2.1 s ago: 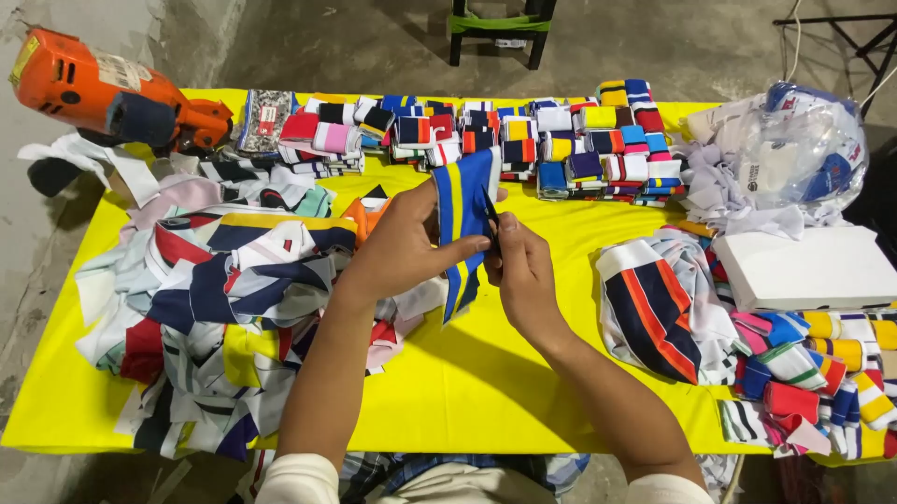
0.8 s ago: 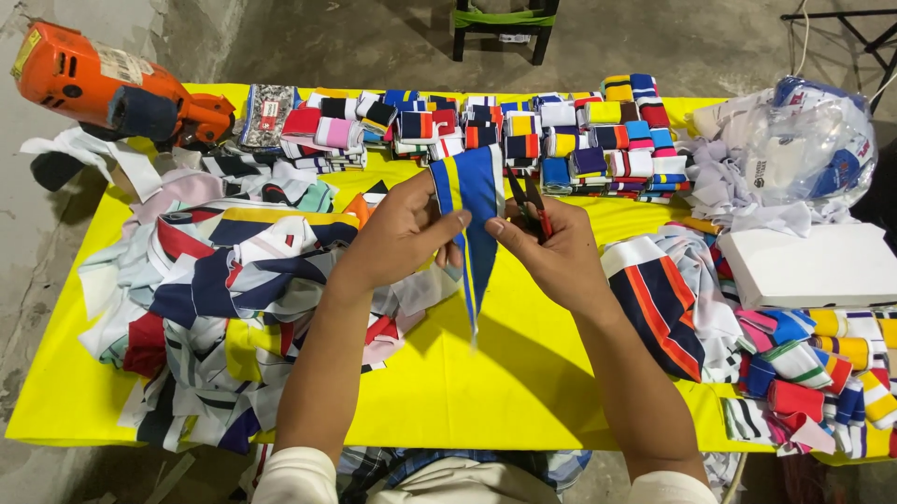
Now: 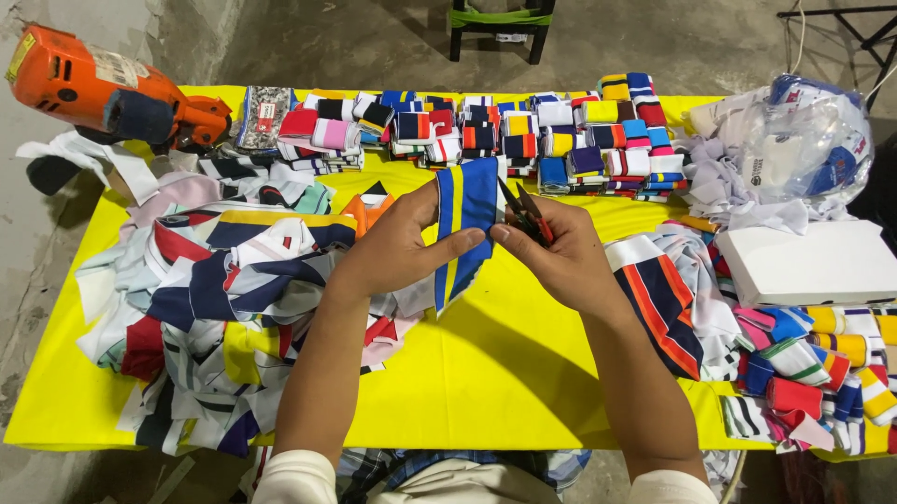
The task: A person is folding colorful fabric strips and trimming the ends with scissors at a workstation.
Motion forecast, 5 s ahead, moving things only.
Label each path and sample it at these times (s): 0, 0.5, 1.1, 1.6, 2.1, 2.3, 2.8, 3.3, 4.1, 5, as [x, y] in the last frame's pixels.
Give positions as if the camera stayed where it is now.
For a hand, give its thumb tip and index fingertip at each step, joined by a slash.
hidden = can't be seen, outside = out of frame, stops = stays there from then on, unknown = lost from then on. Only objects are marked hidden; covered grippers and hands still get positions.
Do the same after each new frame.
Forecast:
blue fabric strip with yellow stripe: [464, 220] [469, 226] [470, 214] [458, 218] [448, 208] [453, 206] [454, 217] [454, 219] [426, 182] [455, 191]
red and black thread snips: [527, 216] [526, 232] [524, 228] [528, 223] [513, 219] [509, 220] [508, 233] [509, 227] [474, 212] [492, 213]
left hand: [477, 238]/[480, 200] [472, 236]/[495, 223] [481, 222]/[491, 217] [463, 221]/[470, 212] [461, 224]/[458, 197] [481, 243]/[471, 205] [485, 252]/[475, 209] [468, 225]/[471, 191] [441, 182]/[433, 154] [469, 202]/[460, 172]
right hand: [496, 230]/[497, 239] [490, 239]/[491, 251] [496, 231]/[489, 230] [499, 228]/[494, 221] [479, 229]/[479, 209] [481, 236]/[478, 236] [483, 240]/[475, 246] [489, 237]/[481, 244] [495, 210]/[463, 253] [505, 217]/[476, 251]

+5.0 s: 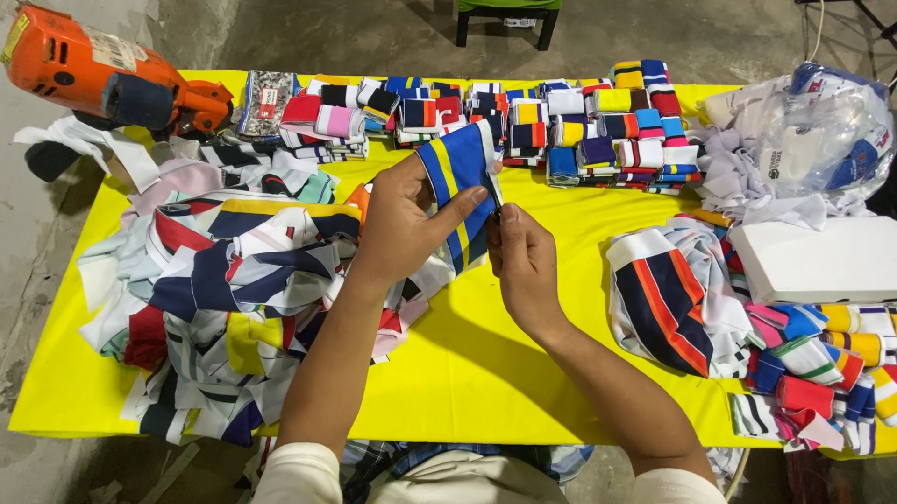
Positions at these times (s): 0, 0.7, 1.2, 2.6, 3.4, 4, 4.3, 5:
blue fabric strip with yellow stripe: [461, 182] [471, 187] [471, 187] [479, 198] stops
red and black thread snips: [499, 204] [504, 202] [504, 201] [512, 201] stops
left hand: [476, 194]/[467, 162] [485, 200]/[477, 166] [489, 203]/[481, 171] [494, 220]/[489, 190] [492, 215]/[484, 184] [501, 221]/[495, 188] [501, 223]/[493, 192] [495, 229]/[491, 193]
right hand: [513, 209]/[482, 244] [521, 208]/[490, 245] [520, 208]/[487, 243] [530, 206]/[496, 244] [529, 209]/[495, 245] [529, 209]/[498, 242] [539, 211]/[501, 245] [536, 215]/[495, 248]

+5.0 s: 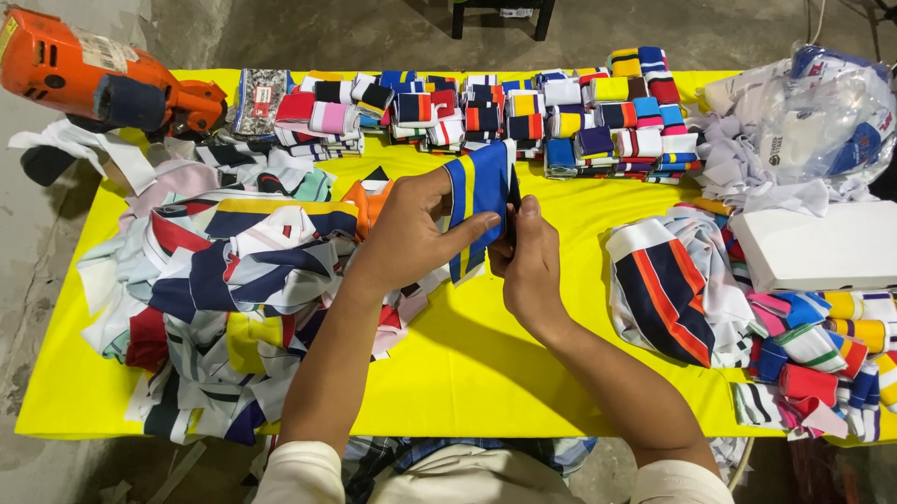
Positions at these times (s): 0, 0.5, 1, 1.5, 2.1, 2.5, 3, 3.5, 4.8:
blue fabric strip with yellow stripe: [478, 196] [484, 203] [486, 204] [482, 202] [485, 216] [458, 252] [446, 246] [460, 244] [465, 230]
red and black thread snips: [514, 199] [517, 199] [521, 198] [517, 195] [552, 175] [488, 196] [489, 207] [496, 208] [502, 208]
left hand: [492, 222]/[488, 186] [495, 226]/[489, 198] [495, 228]/[489, 200] [489, 226]/[486, 196] [496, 264]/[494, 216] [458, 204]/[467, 222] [457, 203]/[455, 212] [466, 228]/[466, 210] [471, 228]/[467, 179]
right hand: [534, 208]/[494, 242] [536, 202]/[498, 236] [538, 203]/[497, 234] [536, 199]/[497, 234] [512, 199]/[519, 186] [472, 214]/[477, 227] [468, 214]/[468, 206] [483, 209]/[482, 207] [493, 214]/[494, 220]

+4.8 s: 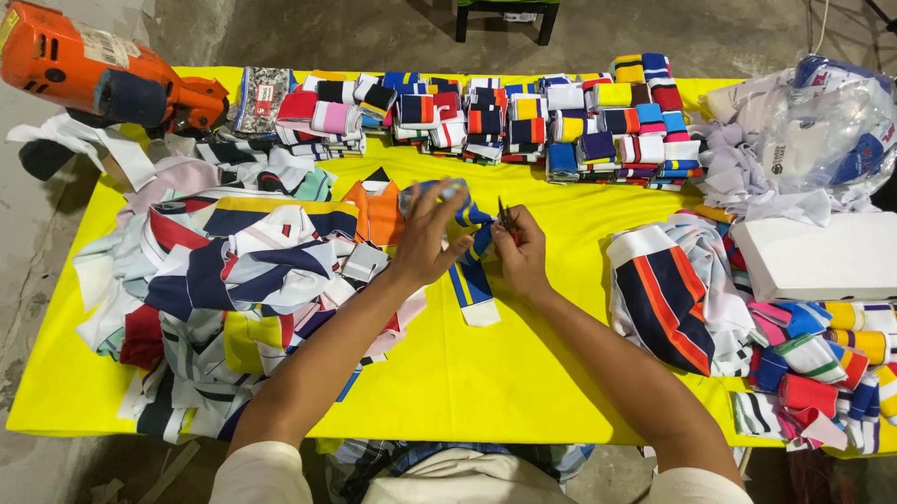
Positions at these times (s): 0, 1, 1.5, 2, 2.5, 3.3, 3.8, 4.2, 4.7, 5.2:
blue fabric strip with yellow stripe: [467, 241] [466, 246] [462, 245] [457, 240] [463, 233] [459, 238] [464, 231] [469, 212] [468, 211] [411, 167]
red and black thread snips: [505, 220] [495, 218] [495, 218] [496, 218] [499, 235] [496, 212] [514, 216] [530, 201] [545, 185] [480, 199]
left hand: [472, 240]/[469, 189] [482, 237]/[463, 242] [467, 219]/[473, 215] [452, 214]/[461, 196] [453, 224]/[453, 197] [468, 237]/[473, 203] [475, 248]/[502, 231] [462, 198]/[463, 219] [477, 207]/[478, 190] [418, 178]/[414, 145]
right hand: [495, 225]/[496, 231] [482, 228]/[480, 226] [466, 230]/[469, 220] [471, 228]/[471, 225] [472, 228]/[477, 232] [482, 219]/[479, 225] [492, 231]/[489, 239] [511, 213]/[508, 217] [516, 193]/[512, 177] [505, 201]/[468, 222]

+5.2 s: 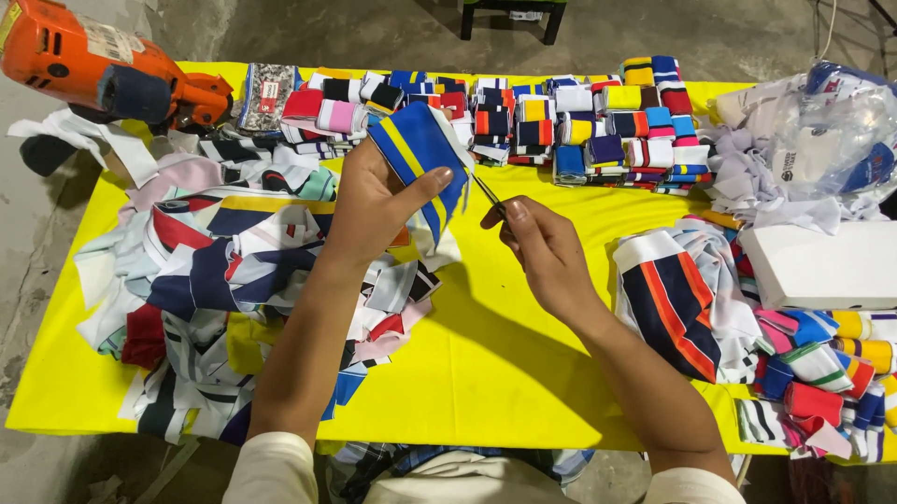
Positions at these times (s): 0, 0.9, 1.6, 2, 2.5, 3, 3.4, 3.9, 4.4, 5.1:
blue fabric strip with yellow stripe: [423, 165] [449, 198] [457, 196] [455, 196] [455, 195] [457, 196] [449, 188] [464, 203] [422, 175] [454, 197]
red and black thread snips: [492, 199] [492, 206] [503, 213] [499, 212] [498, 211] [505, 208] [493, 217] [512, 211] [516, 211] [493, 214]
left hand: [431, 177]/[426, 142] [462, 191]/[456, 174] [459, 188]/[460, 166] [459, 199]/[460, 168] [467, 204]/[463, 174] [473, 209]/[466, 178] [479, 194]/[464, 163] [475, 224]/[469, 184] [440, 190]/[423, 148] [470, 213]/[459, 166]
right hand: [518, 201]/[480, 222] [513, 199]/[475, 228] [518, 205]/[495, 241] [511, 208]/[491, 244] [515, 209]/[490, 242] [519, 208]/[489, 235] [509, 219]/[485, 248] [526, 203]/[500, 238] [545, 210]/[527, 254] [516, 211]/[492, 259]

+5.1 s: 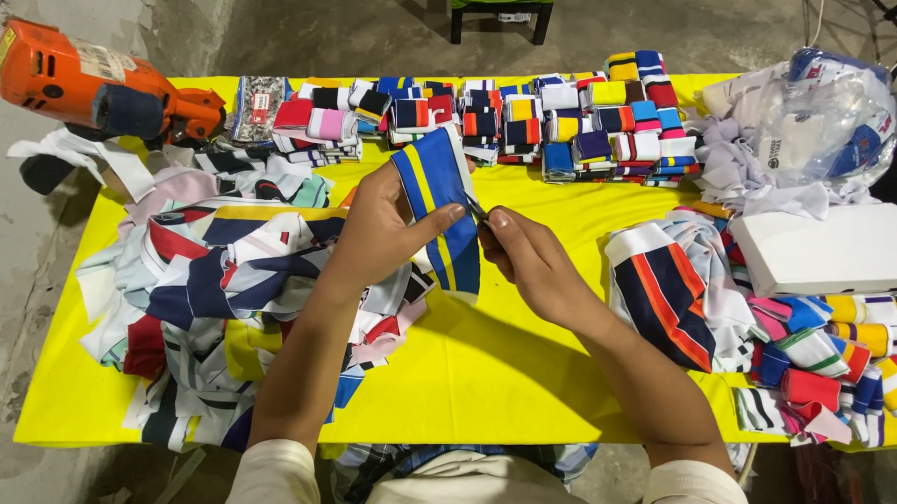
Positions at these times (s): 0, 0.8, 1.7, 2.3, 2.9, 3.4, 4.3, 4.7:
blue fabric strip with yellow stripe: [439, 196] [451, 204] [443, 198] [447, 196] [443, 196] [451, 202] stops
red and black thread snips: [478, 211] [485, 219] [482, 219] [486, 217] [485, 222] [491, 223] [493, 230] [500, 234]
left hand: [455, 211]/[443, 167] [465, 231]/[455, 189] [451, 220]/[437, 176] [459, 223]/[445, 184] [464, 226]/[448, 184] [464, 228]/[452, 188] [475, 235]/[460, 191] [474, 230]/[457, 189]
right hand: [499, 208]/[479, 255] [500, 220]/[475, 248] [497, 222]/[473, 251] [502, 221]/[479, 253] [498, 222]/[474, 253] [506, 224]/[480, 252] [506, 229]/[482, 255] [514, 229]/[487, 255]

